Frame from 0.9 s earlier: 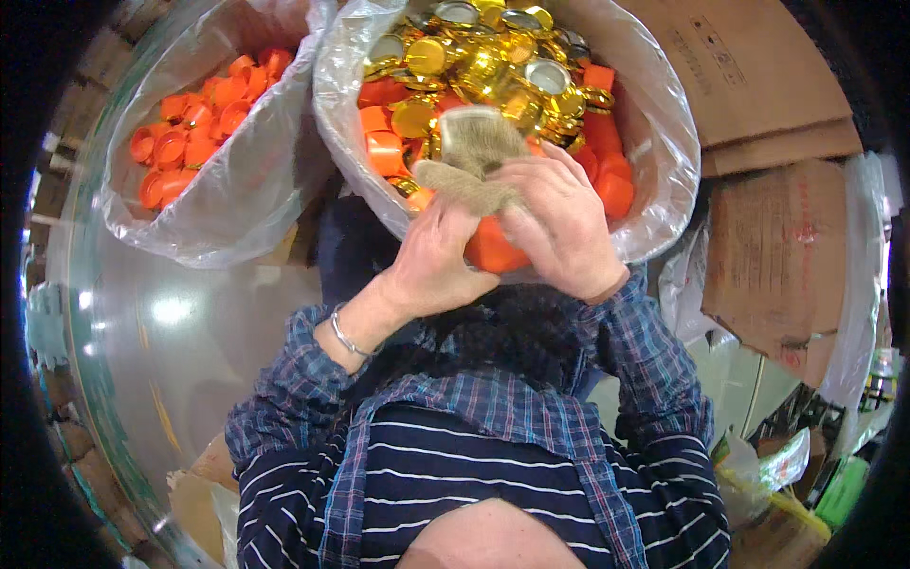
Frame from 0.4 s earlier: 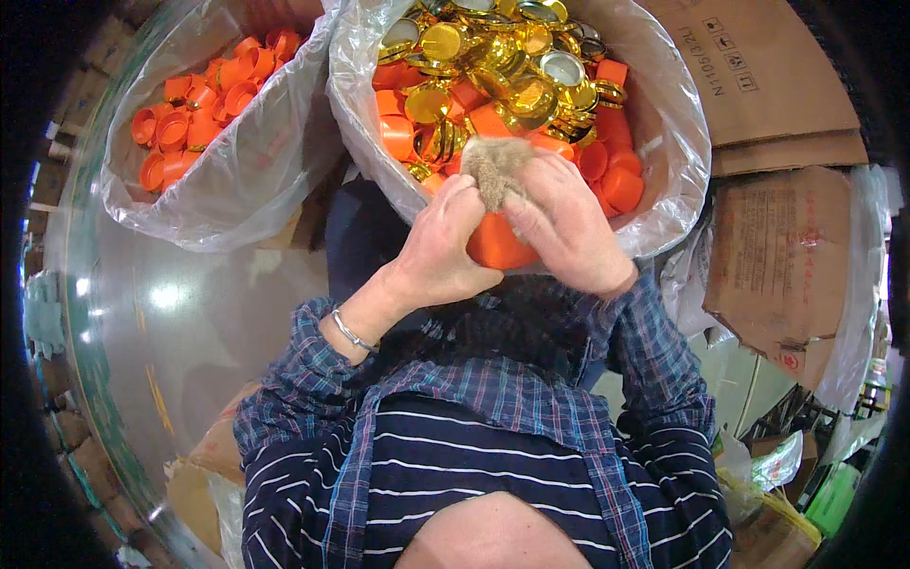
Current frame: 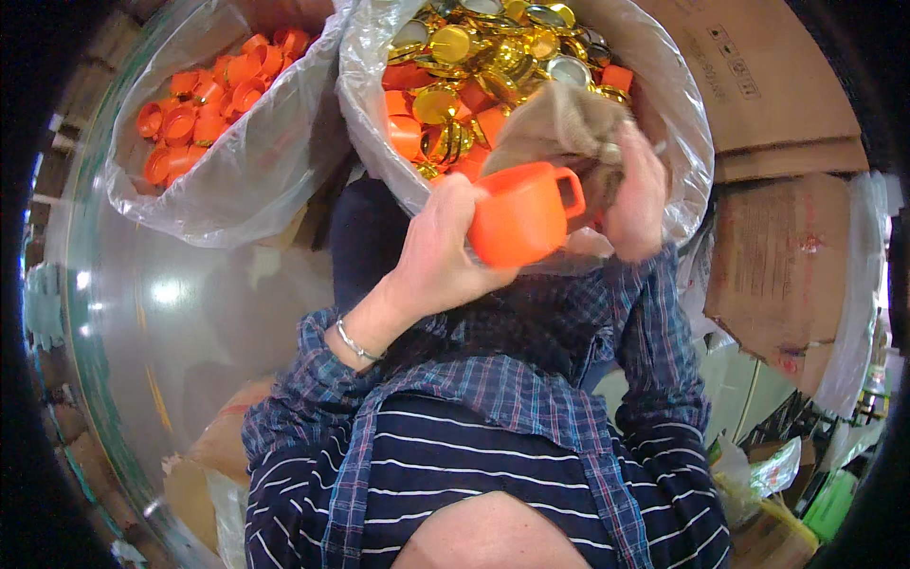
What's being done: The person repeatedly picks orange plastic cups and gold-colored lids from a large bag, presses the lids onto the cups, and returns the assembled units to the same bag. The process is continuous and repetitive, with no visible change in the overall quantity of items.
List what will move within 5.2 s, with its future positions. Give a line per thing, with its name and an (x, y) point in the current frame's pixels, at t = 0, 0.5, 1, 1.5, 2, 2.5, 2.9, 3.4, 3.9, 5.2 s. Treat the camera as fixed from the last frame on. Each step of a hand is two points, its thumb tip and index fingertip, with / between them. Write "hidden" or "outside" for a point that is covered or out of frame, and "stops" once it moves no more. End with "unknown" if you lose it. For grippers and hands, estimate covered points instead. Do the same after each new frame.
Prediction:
tan cloth glove: (566, 138) (558, 146) (646, 203) (611, 198) (614, 194) (593, 216) (588, 240) (598, 249) (577, 184) (676, 194)
orange plastic cup with handle: (519, 215) (531, 222) (575, 168) stops
orange plastic cup: hidden hidden hidden hidden hidden (559, 161) (601, 183) (603, 174) (542, 179) (478, 185)
orange plastic cup: hidden hidden hidden hidden hidden (544, 112) (580, 111) hidden hidden hidden
left hand: (514, 256)/(494, 194) (530, 261)/(515, 203) (542, 141)/(538, 134) (461, 170)/(478, 154) (477, 165)/(475, 164) (549, 165)/(536, 140) (560, 99)/(556, 117) (584, 237)/(590, 180) (555, 246)/(547, 239) (430, 199)/(452, 165)
right hand: (627, 124)/(603, 110) (578, 178)/(569, 160) (684, 199)/(674, 189) (636, 201)/(636, 188) (632, 205)/(635, 188) (617, 195)/(616, 181) (596, 215)/(614, 157) (617, 205)/(610, 149) (594, 188)/(582, 176) (669, 203)/(674, 203)

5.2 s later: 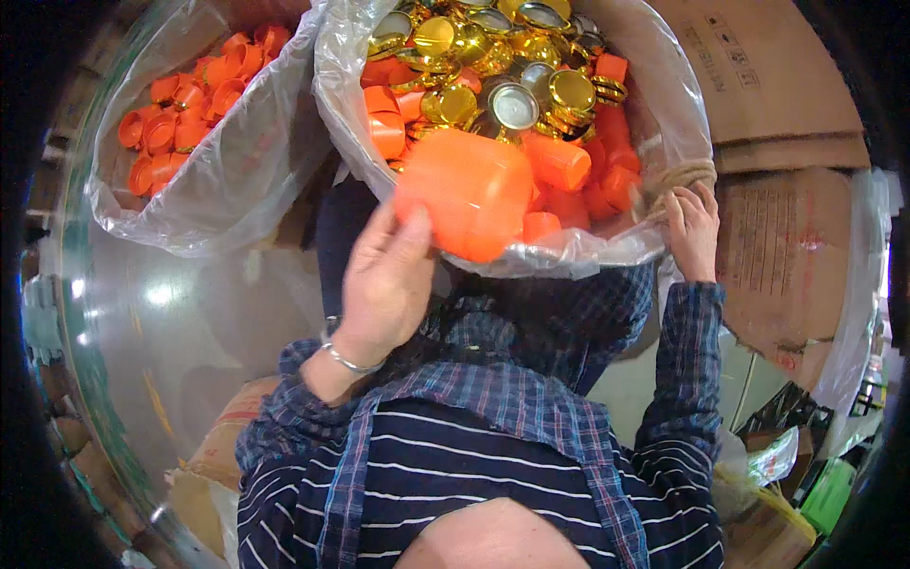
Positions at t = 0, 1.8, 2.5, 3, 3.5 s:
tan cloth glove: (674, 189) (678, 208) stops
orange plastic cup: (464, 193) (456, 188) (476, 202) (499, 208) (461, 213)
gold metal lid: hidden (517, 167) (519, 172) (537, 173) (512, 191)
left hand: (412, 212)/(435, 171) (397, 172)/(426, 140) (483, 208)/(487, 183) (472, 196)/(500, 176) (434, 201)/(470, 178)
right hand: (667, 200)/(672, 199) (534, 143)/(520, 113) (524, 181)/(510, 141) (523, 192)/(517, 153) (485, 219)/(511, 158)

